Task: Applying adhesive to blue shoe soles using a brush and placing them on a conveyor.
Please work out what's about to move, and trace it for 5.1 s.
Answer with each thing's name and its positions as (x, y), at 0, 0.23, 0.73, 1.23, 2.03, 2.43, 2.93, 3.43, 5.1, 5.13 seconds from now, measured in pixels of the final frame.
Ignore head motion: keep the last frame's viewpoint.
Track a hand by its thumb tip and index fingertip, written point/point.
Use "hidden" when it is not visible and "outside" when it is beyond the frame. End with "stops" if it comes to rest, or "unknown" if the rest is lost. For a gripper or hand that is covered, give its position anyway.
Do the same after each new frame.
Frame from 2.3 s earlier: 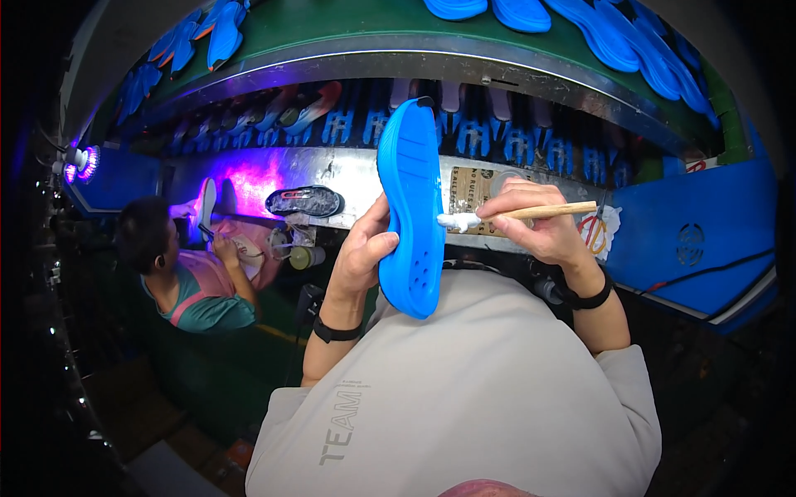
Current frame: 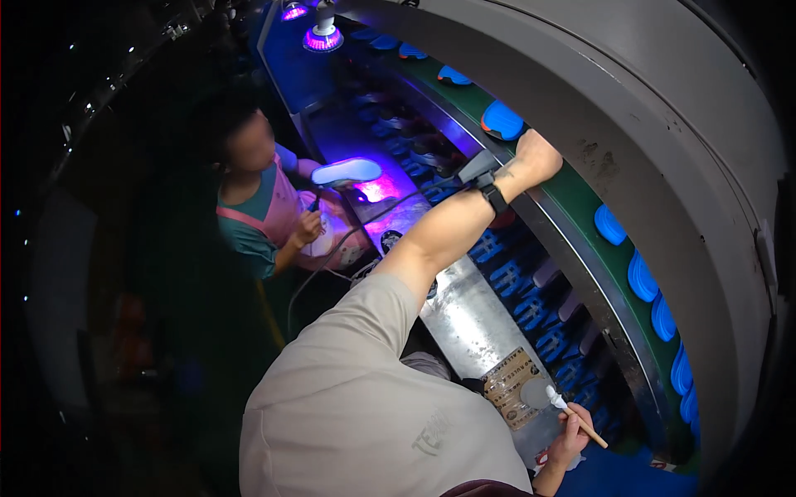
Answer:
wooden-handled adhesive brush: (576, 416) (577, 407) (570, 411) (565, 407) (554, 408) (557, 412) (579, 405) (564, 420) (549, 434) (551, 432)
blue shoe sole: (560, 171) (560, 171) (565, 206) (565, 278) (548, 371) (553, 373) (565, 390) (565, 387) (565, 371) (566, 368)
left hand: (561, 156)/(561, 147) (558, 179)/(542, 172) (545, 202)/(546, 215) (532, 268)/(567, 261) (498, 382)/(516, 360) (504, 386)/(519, 353) (515, 404)/(529, 368) (512, 399)/(530, 366) (506, 394)/(529, 347) (507, 393)/(530, 347)
right hand: (574, 414)/(572, 406) (574, 404)/(569, 395) (566, 408)/(563, 400) (560, 403)/(556, 398) (549, 403)/(547, 402) (554, 408)/(555, 405) (570, 401)/(572, 388) (553, 415)/(553, 406) (538, 427)/(537, 419) (539, 427)/(538, 418)

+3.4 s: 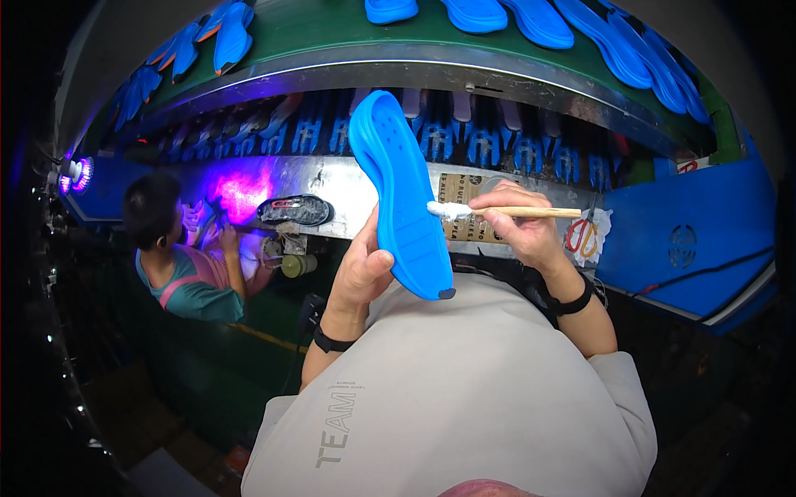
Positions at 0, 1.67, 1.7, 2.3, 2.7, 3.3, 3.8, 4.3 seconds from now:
wooden-handled adhesive brush: (505, 211) (496, 243) (496, 239) (538, 206) (539, 208) (527, 212) (522, 195) (527, 197)
blue shoe sole: (402, 195) (359, 185) (356, 183) (282, 19) hidden hidden hidden hidden
blue shoe sole: (231, 39) (231, 39) (231, 39) (231, 39) (231, 39) (224, 49) (357, 238) (380, 247)
left hand: (387, 255)/(413, 196) (362, 260)/(381, 185) (360, 259)/(380, 184) (230, 13)/outside (242, 48)/(282, 42) (215, 83)/(229, 88) (298, 179)/(321, 181) (370, 270)/(398, 213)
right hand: (486, 217)/(475, 208) (475, 247)/(462, 240) (475, 246)/(462, 239) (531, 204)/(521, 197) (534, 205)/(525, 199) (517, 212)/(513, 205) (508, 196)/(508, 194) (515, 197)/(514, 193)

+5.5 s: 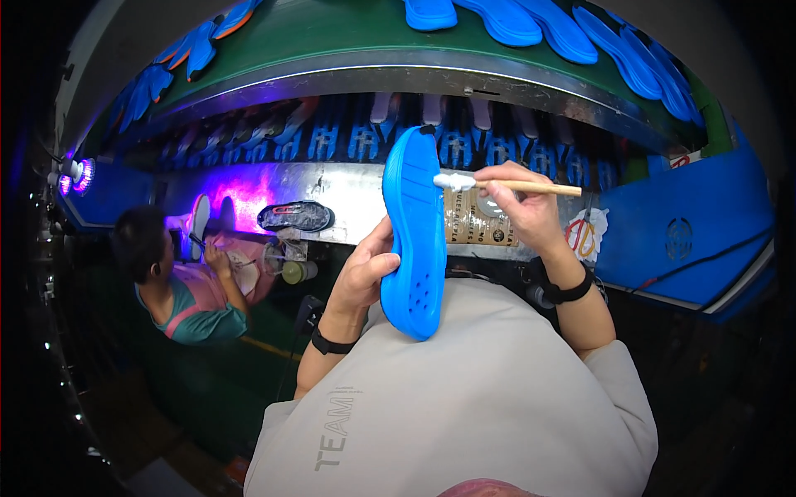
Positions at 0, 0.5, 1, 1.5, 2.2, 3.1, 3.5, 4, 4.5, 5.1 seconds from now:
wooden-handled adhesive brush: (507, 185) (503, 212) (505, 238) (533, 210) (562, 192) (534, 193) (550, 200) (540, 201) (521, 193) (529, 194)
blue shoe sole: (414, 232) (405, 227) (396, 222) (367, 176) hidden (350, 25) stops
blue shoe sole: (200, 52) (200, 52) (200, 52) (200, 52) hidden (289, 47) (296, 47) (317, 71) (323, 116) (389, 183)
left hand: (398, 258)/(415, 209) (390, 255)/(407, 200) (383, 253)/(396, 197) (356, 191)/(369, 148) (252, 0)/outside (340, 49)/(334, 42) (305, 42)/(288, 53) (289, 95)/(311, 84) (319, 148)/(347, 108) (392, 223)/(400, 180)
right hand: (490, 187)/(478, 179) (484, 217)/(475, 211) (483, 247)/(475, 242) (525, 213)/(509, 205) (550, 198)/(547, 186) (526, 192)/(517, 189) (542, 201)/(534, 196) (527, 198)/(521, 196) (512, 193)/(511, 195) (518, 194)/(518, 189)

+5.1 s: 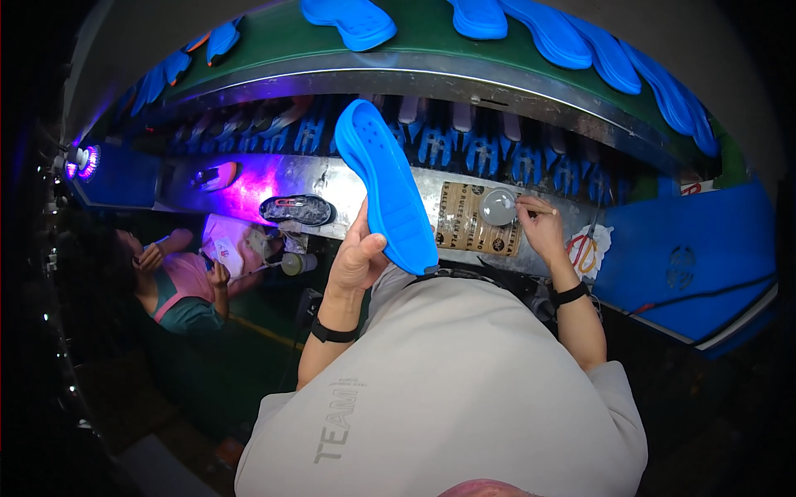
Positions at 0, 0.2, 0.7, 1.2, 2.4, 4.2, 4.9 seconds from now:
wooden-handled adhesive brush: (531, 206) (533, 202) (514, 195) (515, 199) (495, 257) (529, 214) (534, 208)
blue shoe sole: (387, 188) (399, 195) (418, 205) (411, 198) (370, 190) hidden hidden
blue shoe sole: (224, 41) (224, 41) (224, 41) (224, 41) (224, 41) (253, 90) (389, 247)
left hand: (381, 237)/(396, 187) (395, 249)/(404, 191) (408, 266)/(422, 201) (400, 260)/(418, 197) (378, 268)/(377, 186) (190, 135)/(210, 140) (361, 270)/(399, 234)
right hand: (519, 206)/(520, 201) (513, 201)/(504, 194) (494, 199)/(485, 185) (495, 203)/(487, 192) (475, 263)/(464, 259) (515, 215)/(511, 210) (518, 207)/(518, 205)

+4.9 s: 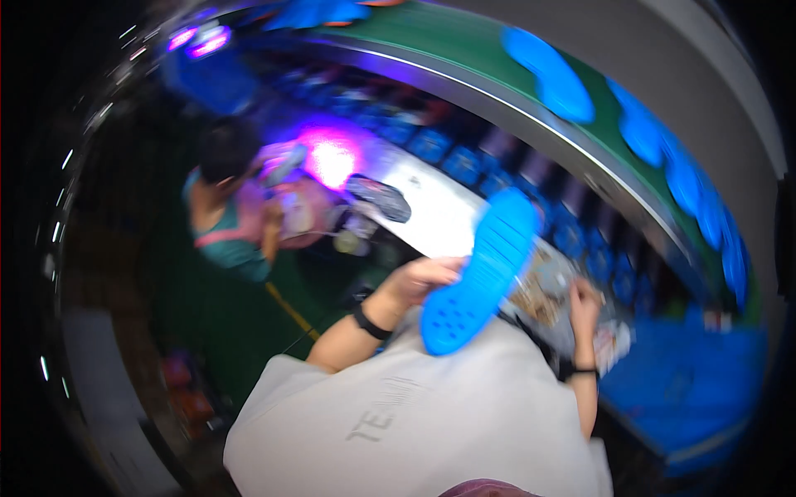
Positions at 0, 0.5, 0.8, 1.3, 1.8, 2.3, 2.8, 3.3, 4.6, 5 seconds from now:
wooden-handled adhesive brush: (585, 292) (580, 288) (587, 290) (590, 291) (589, 291) (588, 290) (592, 293) (598, 278) (580, 292) (577, 312)
blue shoe sole: (481, 271) (477, 256) (494, 253) (492, 243) (493, 244) (491, 245) (497, 251) (498, 258) stops
left hand: (452, 279)/(490, 264) (460, 268)/(484, 245) (479, 260)/(503, 233) (478, 258)/(497, 221) (479, 257)/(496, 223) (477, 258)/(495, 224) (485, 264)/(502, 228) (486, 271)/(503, 243) stops
right hand: (572, 286)/(572, 285) (567, 286)/(567, 286) (578, 285)/(577, 285) (577, 287)/(577, 284) (579, 285)/(577, 281) (577, 285)/(576, 281) (582, 286)/(580, 283) (589, 274)/(585, 261) (565, 288)/(561, 280) (560, 310)/(556, 302)

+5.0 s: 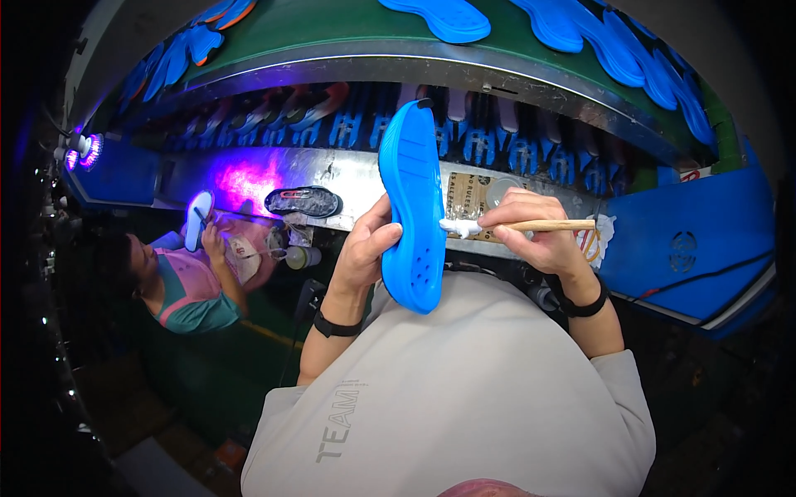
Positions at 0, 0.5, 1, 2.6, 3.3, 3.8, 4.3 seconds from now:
wooden-handled adhesive brush: (517, 226) (540, 219) (556, 208) (537, 196) (538, 196) (519, 181) (518, 195)
blue shoe sole: (413, 206) (400, 195) (348, 8) stops
blue shoe sole: (205, 43) (205, 43) (205, 43) (293, 61) (348, 153) (405, 188) (420, 188)
left hand: (397, 228)/(415, 190) (381, 206)/(400, 176) (296, 5)/(301, 10) (272, 78)/(286, 74) (346, 199)/(370, 149) (400, 237)/(410, 185) (417, 235)/(428, 185)
right hand: (498, 233)/(488, 226) (528, 227)/(514, 214) (547, 207)/(535, 199) (523, 198)/(522, 197) (528, 197)/(527, 195) (499, 185)/(487, 172) (500, 199)/(491, 189)

